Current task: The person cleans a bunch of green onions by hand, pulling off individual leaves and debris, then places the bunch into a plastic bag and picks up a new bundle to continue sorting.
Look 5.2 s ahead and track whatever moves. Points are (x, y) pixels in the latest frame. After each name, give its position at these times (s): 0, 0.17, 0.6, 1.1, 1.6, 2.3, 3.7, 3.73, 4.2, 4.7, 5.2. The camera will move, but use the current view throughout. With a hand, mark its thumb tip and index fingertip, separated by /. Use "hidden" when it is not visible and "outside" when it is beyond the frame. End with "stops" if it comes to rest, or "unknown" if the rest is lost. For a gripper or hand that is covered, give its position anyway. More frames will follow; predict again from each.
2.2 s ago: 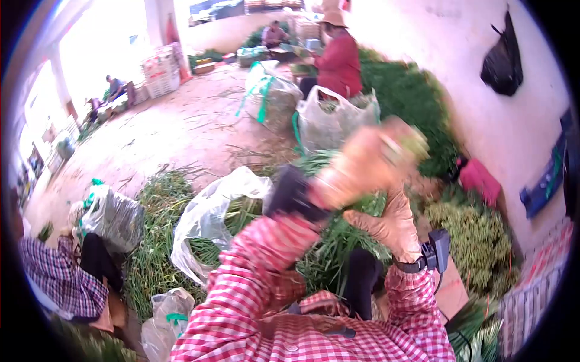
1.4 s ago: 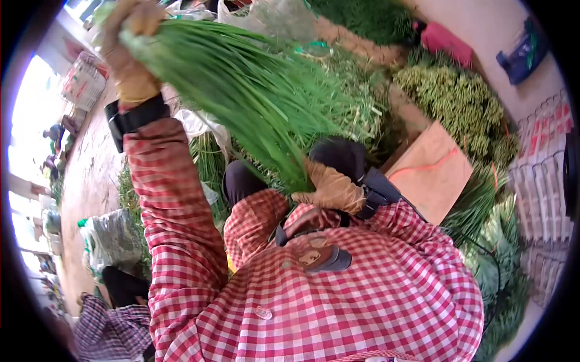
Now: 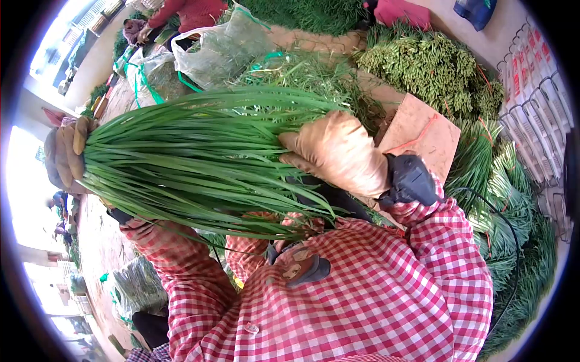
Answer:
cleaned bunch of green onions: (190, 158) (188, 158) (176, 136) (316, 106) (409, 130) hidden hidden hidden hidden (409, 127) (409, 127)
untrimmed bunch of green onions: hidden hidden hidden hidden hidden (187, 214) (198, 200) (198, 198) (199, 194) (189, 179) (182, 177)
left hand: (50, 166)/(63, 188) (52, 147)/(60, 176) (123, 83)/(132, 58) (194, 83)/(192, 70) (146, 207)/(149, 199) (201, 265)/(206, 264) (212, 204)/(209, 201) (214, 204)/(209, 201) (213, 208)/(204, 197) (191, 193)/(206, 182) (187, 220)/(206, 197)
right hand: (297, 153)/(306, 141) (300, 159)/(295, 154) (221, 192)/(201, 66) (383, 138)/(363, 94) (409, 151)/(410, 124) (227, 169)/(226, 156) (197, 194)/(202, 184) (197, 197)/(202, 187) (216, 202)/(219, 196) (210, 194)/(207, 181) (208, 180)/(206, 180)

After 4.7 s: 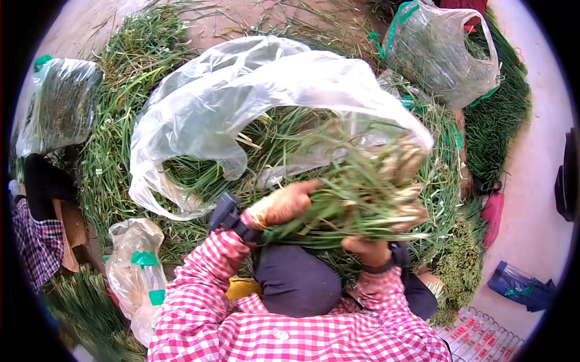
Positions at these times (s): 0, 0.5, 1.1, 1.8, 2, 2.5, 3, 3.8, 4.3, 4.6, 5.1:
untrimmed bunch of green onions: (349, 199) (408, 297) outside (323, 331) (315, 331) (309, 325) outside (327, 339) (344, 359) (349, 351) (314, 332)
left hand: (314, 206)/(327, 184) (342, 352)/(364, 303) outside/(314, 358) outside/(287, 340) outside/(284, 343) (278, 361)/(280, 341) outside/(318, 358) (273, 355)/(290, 348) (275, 352)/(284, 341) (269, 351)/(276, 338) (279, 357)/(285, 342)
right hand: (335, 244)/(344, 209) (393, 296)/(381, 271) (367, 345)/(374, 332) (466, 233)/(466, 232) (434, 275)/(449, 262) (431, 329)/(431, 323) outside/(407, 350) (467, 277)/(473, 263) outside/(385, 354) (414, 320)/(416, 308) outside/(404, 331)

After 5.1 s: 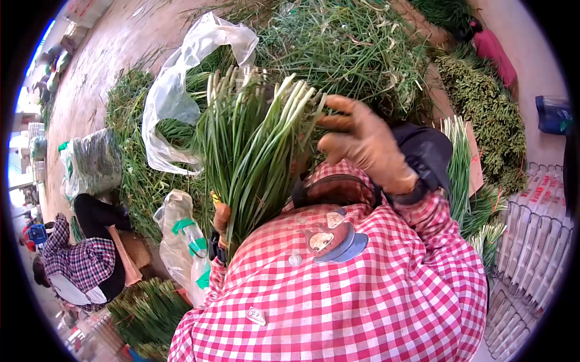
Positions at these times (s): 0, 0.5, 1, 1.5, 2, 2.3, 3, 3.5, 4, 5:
untrimmed bunch of green onions: (254, 158) (257, 152) (274, 153) (277, 173) (290, 164) (288, 167) (318, 116) (292, 139) (292, 150) (285, 165)
left hand: (236, 205)/(235, 182) (235, 210)/(227, 188) (253, 206)/(239, 172) (265, 210)/(270, 166) (268, 215)/(279, 179) (269, 215)/(278, 183) (297, 191)/(286, 139) (257, 203)/(272, 170) (283, 212)/(270, 167) (277, 200)/(275, 181)
right hand: (323, 136)/(331, 103) (342, 120)/(337, 120) (289, 119)/(273, 86) (280, 152)/(240, 79) (271, 93)/(271, 87) (336, 42)/(343, 41) (308, 99)/(271, 97) (271, 116)/(236, 119) (328, 167)/(318, 146) (334, 57)/(330, 84)

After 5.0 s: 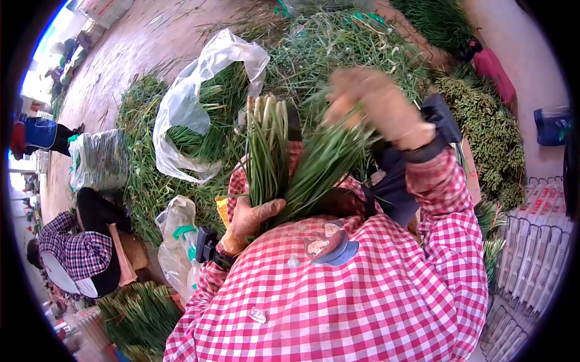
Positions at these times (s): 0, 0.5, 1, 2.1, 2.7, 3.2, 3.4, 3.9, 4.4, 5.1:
untrimmed bunch of green onions: (290, 167) (287, 164) (293, 169) (297, 146) (272, 159) (280, 156) (288, 154) (276, 155) (279, 157) (285, 161)
left hand: (281, 201)/(280, 186) (291, 197)/(283, 181) (258, 191)/(269, 185) (276, 172)/(279, 154) (266, 181)/(286, 171) (263, 177)/(260, 153) (260, 186)/(271, 168) (235, 178)/(260, 162) (235, 182)/(254, 170) (237, 174)/(260, 159)
right hand: (335, 75)/(331, 98) (276, 149)/(291, 123) (420, 48)/(411, 46) (379, 65)/(362, 57) (295, 162)/(294, 125) (316, 114)/(314, 113) (340, 76)/(331, 72) (359, 109)/(363, 104) (331, 150)/(331, 153) (363, 115)/(358, 120)

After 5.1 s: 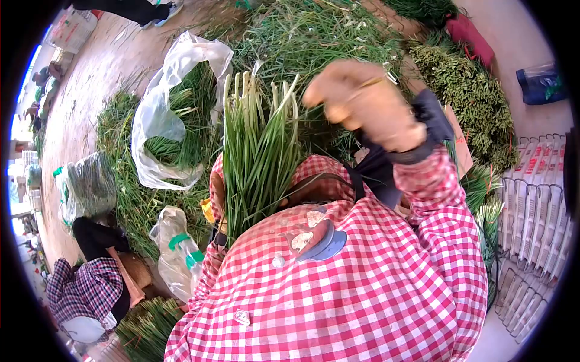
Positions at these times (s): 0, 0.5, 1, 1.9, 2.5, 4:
untrimmed bunch of green onions: (258, 154) (240, 148) (267, 143) (245, 155) (259, 151) (264, 159)
left hand: (212, 176)/(233, 157) (215, 171)/(238, 155) (222, 185)/(244, 170) (225, 181)/(243, 164) (236, 199)/(251, 177) (239, 184)/(251, 174)
right hand: (321, 92)/(319, 98) (267, 148)/(268, 124) (322, 91)/(318, 101) outside (334, 48)/(329, 48) (327, 36)/(332, 28)

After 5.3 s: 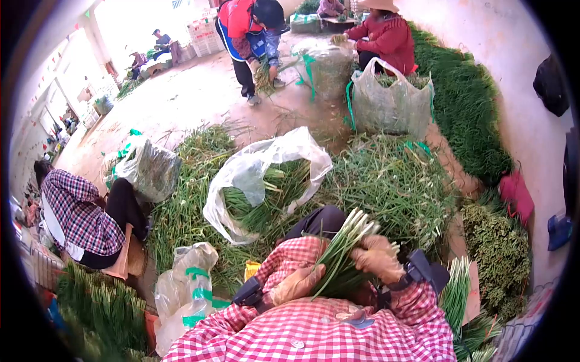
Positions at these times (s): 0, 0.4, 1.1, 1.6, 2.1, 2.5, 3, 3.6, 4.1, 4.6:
untrimmed bunch of green onions: (343, 258) (338, 257) (329, 253) (325, 261) (324, 261) (331, 260) (340, 264) (329, 259) (333, 257) (329, 260)
left hand: (320, 268)/(329, 272) (317, 264)/(320, 269) (306, 259)/(310, 264) (296, 255)/(305, 251) (296, 256)/(305, 252) (301, 262)/(307, 252) (323, 284)/(324, 270) (299, 266)/(305, 263) (314, 277)/(319, 267) (302, 269)/(307, 266)
right hand: (348, 249)/(349, 248) (364, 222)/(360, 220) (332, 247)/(346, 242) (417, 198)/(421, 197) (362, 239)/(361, 239) (362, 225)/(372, 203) (371, 235)/(364, 229) (392, 225)/(391, 217) (348, 251)/(349, 244) (414, 194)/(416, 187)

